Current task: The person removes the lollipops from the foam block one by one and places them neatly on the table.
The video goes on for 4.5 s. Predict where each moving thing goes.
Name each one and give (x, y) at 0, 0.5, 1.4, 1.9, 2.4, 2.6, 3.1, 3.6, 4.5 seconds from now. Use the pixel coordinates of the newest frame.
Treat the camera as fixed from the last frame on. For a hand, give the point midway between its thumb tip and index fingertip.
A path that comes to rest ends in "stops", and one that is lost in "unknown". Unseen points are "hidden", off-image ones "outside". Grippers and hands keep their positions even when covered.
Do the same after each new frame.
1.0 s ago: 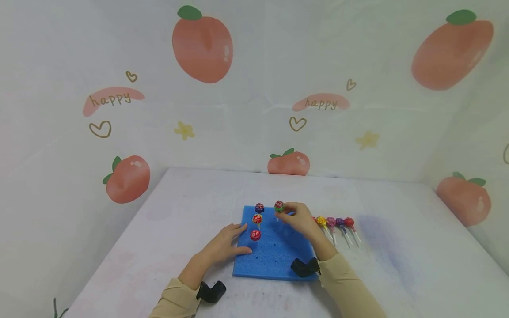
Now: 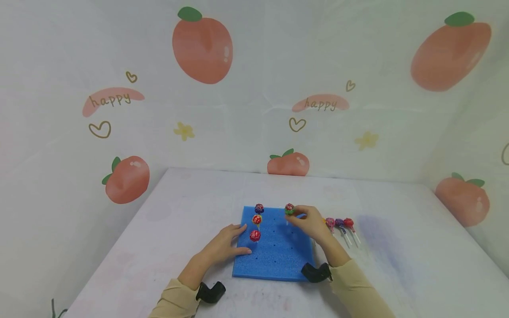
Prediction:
green-wrapped lollipop: (289, 210) (297, 211) (310, 211) (321, 212) (332, 213) (335, 213) (344, 213) (349, 213) (359, 215)
right hand: (284, 218) (292, 218) (305, 220) (316, 220) (326, 220) (330, 221) (340, 222) (346, 223) (358, 224)

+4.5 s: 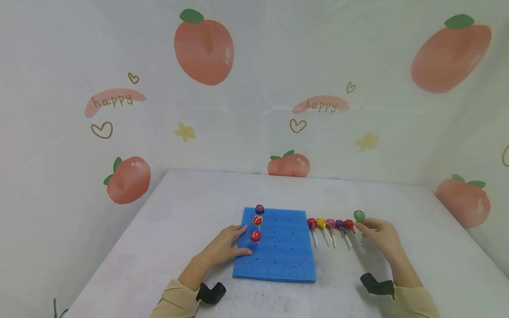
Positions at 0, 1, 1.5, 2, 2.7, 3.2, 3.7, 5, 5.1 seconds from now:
right hand: (359, 225) (364, 230) (363, 233) stops

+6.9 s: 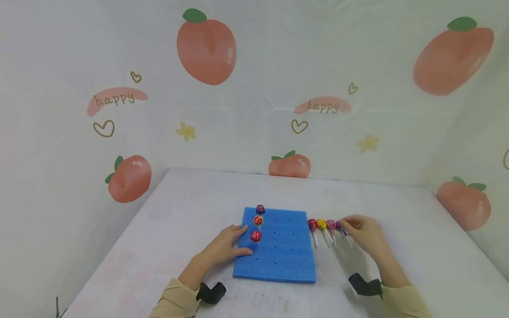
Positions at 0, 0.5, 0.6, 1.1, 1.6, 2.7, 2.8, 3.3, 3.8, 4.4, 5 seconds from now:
pink-red wrapped lollipop: (256, 237) (256, 237) (256, 237) (256, 237) (256, 237) (257, 234) (257, 232) (262, 230) (270, 229) (282, 225) (293, 223)
right hand: (340, 225) (309, 227) (302, 229) (272, 239) (256, 244) (253, 239) (254, 238) (259, 237) (267, 235) (280, 232) (290, 231)

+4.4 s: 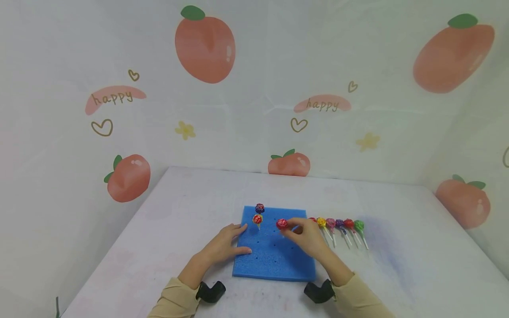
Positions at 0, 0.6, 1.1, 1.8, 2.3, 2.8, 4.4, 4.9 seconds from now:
pink-red wrapped lollipop: (282, 224) (293, 222) (303, 221) (314, 220) (322, 218) (330, 218) (350, 218) (360, 217)
right hand: (280, 231) (290, 230) (301, 229) (312, 227) (320, 228) (327, 228) (348, 229) (359, 227)

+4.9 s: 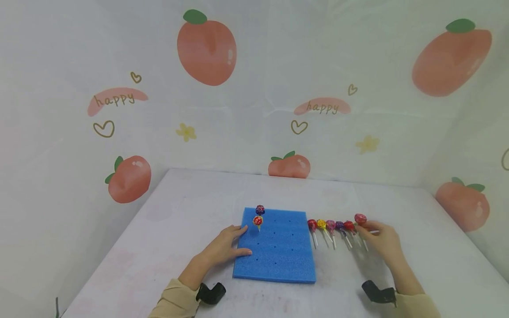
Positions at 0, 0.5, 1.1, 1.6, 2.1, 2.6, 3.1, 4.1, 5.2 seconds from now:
pink-red wrapped lollipop: (360, 219) (366, 221) (372, 223) (372, 225) (371, 225) (369, 227) stops
right hand: (359, 229) (366, 230) (373, 231) (373, 234) (372, 234) (372, 236) (371, 237) (371, 236) (324, 224)

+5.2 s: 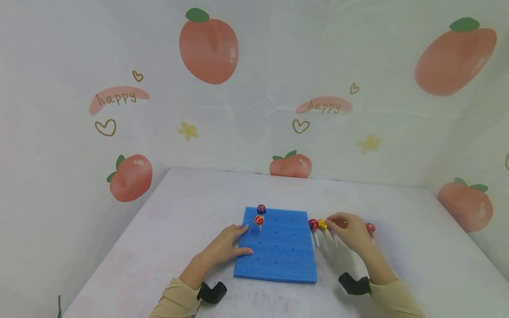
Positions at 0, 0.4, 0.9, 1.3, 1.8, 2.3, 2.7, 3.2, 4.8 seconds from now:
orange-yellow wrapped lollipop: (259, 221) (259, 221) (259, 221) (259, 221) (259, 220) (259, 222) (261, 218) (265, 219) (286, 219)
right hand: (325, 224) (300, 225) (272, 228) (262, 228) (256, 228) (255, 228) (257, 225) (260, 227) (282, 229)

